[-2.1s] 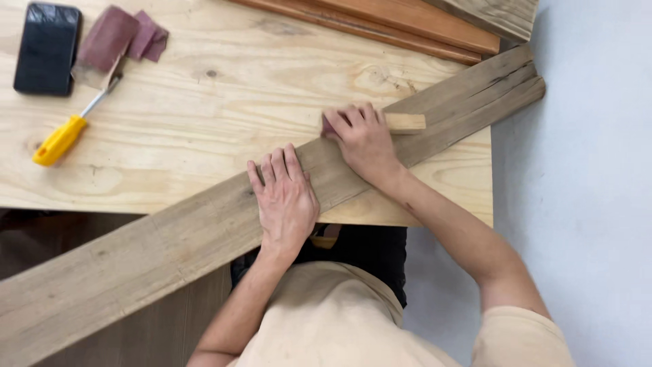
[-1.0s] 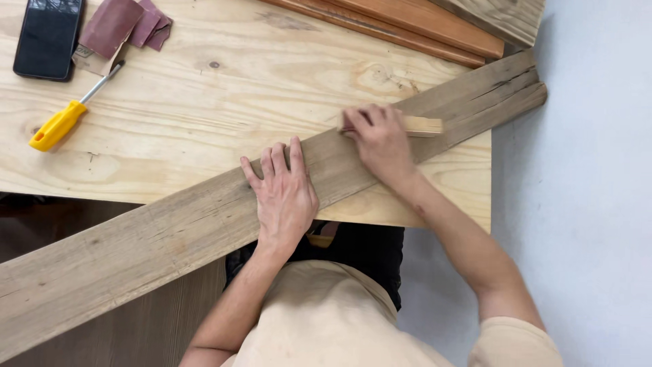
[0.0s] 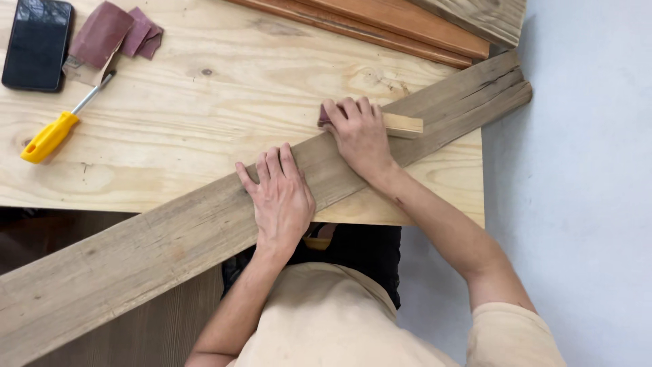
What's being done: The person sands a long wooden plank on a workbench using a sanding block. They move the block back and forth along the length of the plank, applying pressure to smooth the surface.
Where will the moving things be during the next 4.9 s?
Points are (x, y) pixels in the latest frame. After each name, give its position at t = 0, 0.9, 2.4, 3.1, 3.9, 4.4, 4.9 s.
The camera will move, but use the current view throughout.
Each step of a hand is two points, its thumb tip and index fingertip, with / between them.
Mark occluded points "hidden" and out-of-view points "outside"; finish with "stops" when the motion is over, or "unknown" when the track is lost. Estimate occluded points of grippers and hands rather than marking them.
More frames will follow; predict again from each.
wooden sanding block with sandpaper: (372, 122) (363, 159) (379, 135) (383, 134) (362, 154) (383, 136) (362, 152)
left hand: (298, 175)/(284, 143) (297, 177)/(282, 146) (330, 183)/(291, 144) (325, 231)/(291, 151) (320, 222)/(291, 146) stops
right hand: (323, 126)/(324, 103) (317, 170)/(314, 146) (333, 135)/(335, 113) (339, 136)/(340, 114) (324, 180)/(316, 160) (341, 156)/(332, 138) (318, 169)/(310, 149)

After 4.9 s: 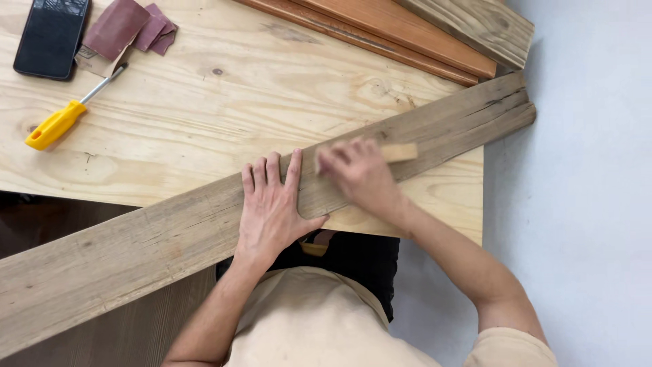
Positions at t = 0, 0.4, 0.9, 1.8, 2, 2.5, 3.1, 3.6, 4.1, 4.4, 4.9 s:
wooden sanding block with sandpaper: (367, 158) (368, 165) (389, 163) (420, 143) (410, 148) (409, 140) (410, 133) (407, 141) (423, 131) (422, 132) (409, 167)
left hand: (323, 224)/(296, 149) (323, 222)/(291, 148) (332, 210)/(296, 150) (327, 200)/(301, 152) (327, 200)/(301, 152) (327, 199)/(302, 151) (326, 200)/(301, 151) (325, 199)/(307, 153) (378, 189)/(369, 162) (380, 192)/(364, 161) (341, 216)/(320, 153)
right hand: (322, 172)/(316, 152) (325, 182)/(320, 159) (345, 174)/(338, 155) (380, 152)/(377, 131) (368, 162)/(365, 144) (367, 156)/(364, 137) (372, 153)/(367, 132) (367, 160)/(363, 141) (382, 141)/(382, 118) (380, 141)/(381, 118) (367, 172)/(365, 147)

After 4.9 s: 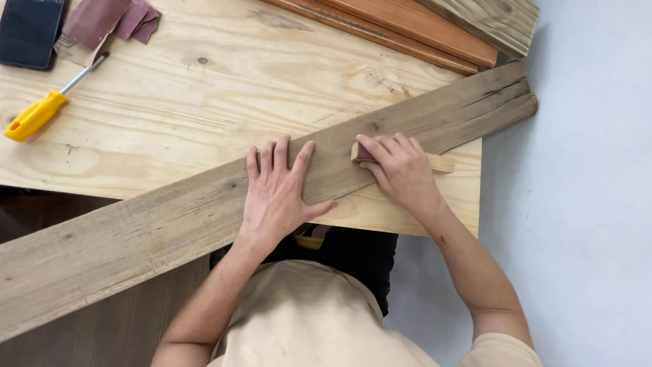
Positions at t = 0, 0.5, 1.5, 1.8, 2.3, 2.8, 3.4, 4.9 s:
long weathered wooden plank: (258, 192) (256, 192) (256, 192) (257, 192) (253, 195) (248, 196) stops
wooden sanding block with sandpaper: (402, 158) (397, 133) (395, 135) (391, 142) (377, 166) (390, 171) (364, 179) (387, 164)
left hand: (332, 209)/(310, 143) (332, 207)/(310, 141) (333, 207)/(311, 142) (332, 207)/(310, 142) (317, 215)/(295, 143) (308, 218)/(280, 144) stops
right hand: (359, 164)/(357, 137) (360, 158)/(354, 141) (358, 164)/(349, 147) (353, 170)/(343, 153) (335, 193)/(327, 175) (349, 177)/(342, 158) (323, 180)/(319, 160) (345, 160)/(345, 138)

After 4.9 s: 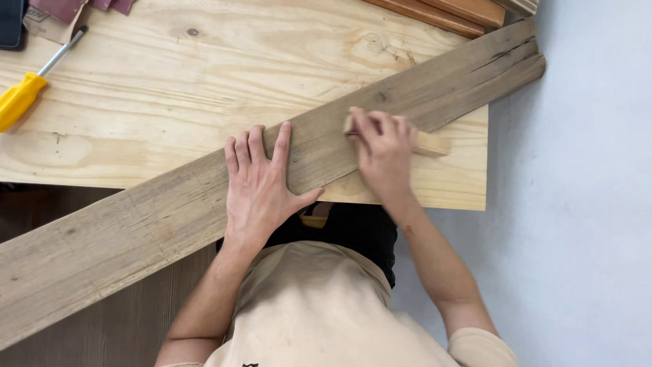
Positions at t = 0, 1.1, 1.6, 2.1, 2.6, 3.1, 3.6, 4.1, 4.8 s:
wooden sanding block with sandpaper: (396, 136) (403, 145) (392, 132) (371, 146) (382, 153) (405, 137) (382, 148) (383, 167) (377, 158)
right hand: (352, 134)/(351, 110) (362, 144)/(361, 122) (345, 134)/(345, 110) (324, 162)/(317, 148) (342, 177)/(332, 166) (360, 146)/(355, 125) (337, 156)/(333, 136) (344, 181)/(332, 164) (335, 170)/(324, 150)

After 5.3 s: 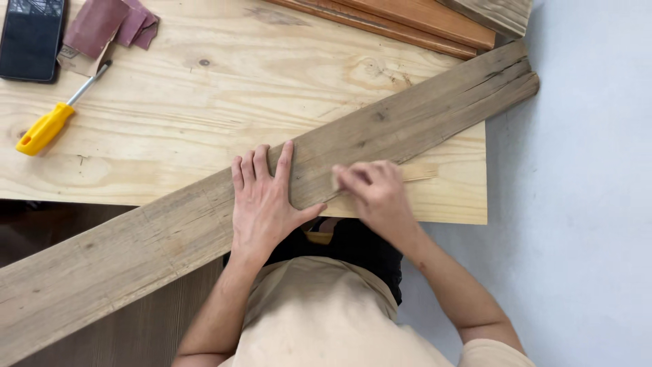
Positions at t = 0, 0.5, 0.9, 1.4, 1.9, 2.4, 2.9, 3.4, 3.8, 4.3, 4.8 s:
long weathered wooden plank: (261, 197) (261, 194) (255, 195) (268, 200) (291, 170) (304, 162) (318, 173) (309, 183) (327, 168) (320, 166) (316, 171)
wooden sanding block with sandpaper: (385, 175) (404, 157) (406, 181) (431, 195) (442, 193) (423, 179) (423, 149) (408, 122) (424, 110) (401, 100) (385, 129)
left hand: (322, 212)/(288, 142) (322, 212)/(288, 140) (316, 216)/(285, 141) (317, 221)/(300, 156) (345, 183)/(318, 123) (358, 169)/(324, 109) (349, 200)/(311, 138) (305, 245)/(290, 178) (351, 203)/(362, 147) (353, 200)/(318, 109) (349, 196)/(313, 121)
right hand: (347, 186)/(335, 173) (362, 157)/(359, 134) (367, 195)/(358, 175) (389, 199)/(392, 176) (398, 193)/(403, 172) (383, 187)/(381, 163) (381, 167)/(370, 146) (367, 143)/(358, 121) (380, 127)/(375, 101) (355, 117)/(347, 92) (342, 151)/(332, 133)

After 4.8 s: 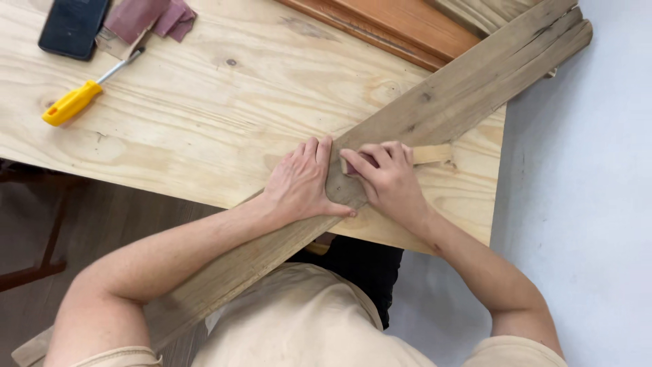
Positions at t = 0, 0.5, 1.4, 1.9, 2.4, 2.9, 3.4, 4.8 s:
long weathered wooden plank: (323, 188) (321, 188) (318, 186) (310, 198) (315, 193) stops
wooden sanding block with sandpaper: (396, 158) (418, 132) (388, 139) (427, 145) (394, 177) (425, 160) (409, 166) (408, 170)
left hand: (351, 218)/(328, 139) (346, 209)/(316, 157) (342, 208)/(317, 155) (346, 172)/(314, 159) (336, 165)/(317, 157) (334, 162)/(317, 157) stops
right hand: (352, 172)/(344, 153) (372, 137)/(369, 116) (340, 154)/(335, 134) (383, 153)/(380, 138) (351, 202)/(341, 191) (378, 175)/(374, 159) (366, 182)/(362, 168) (360, 193)/(355, 179)

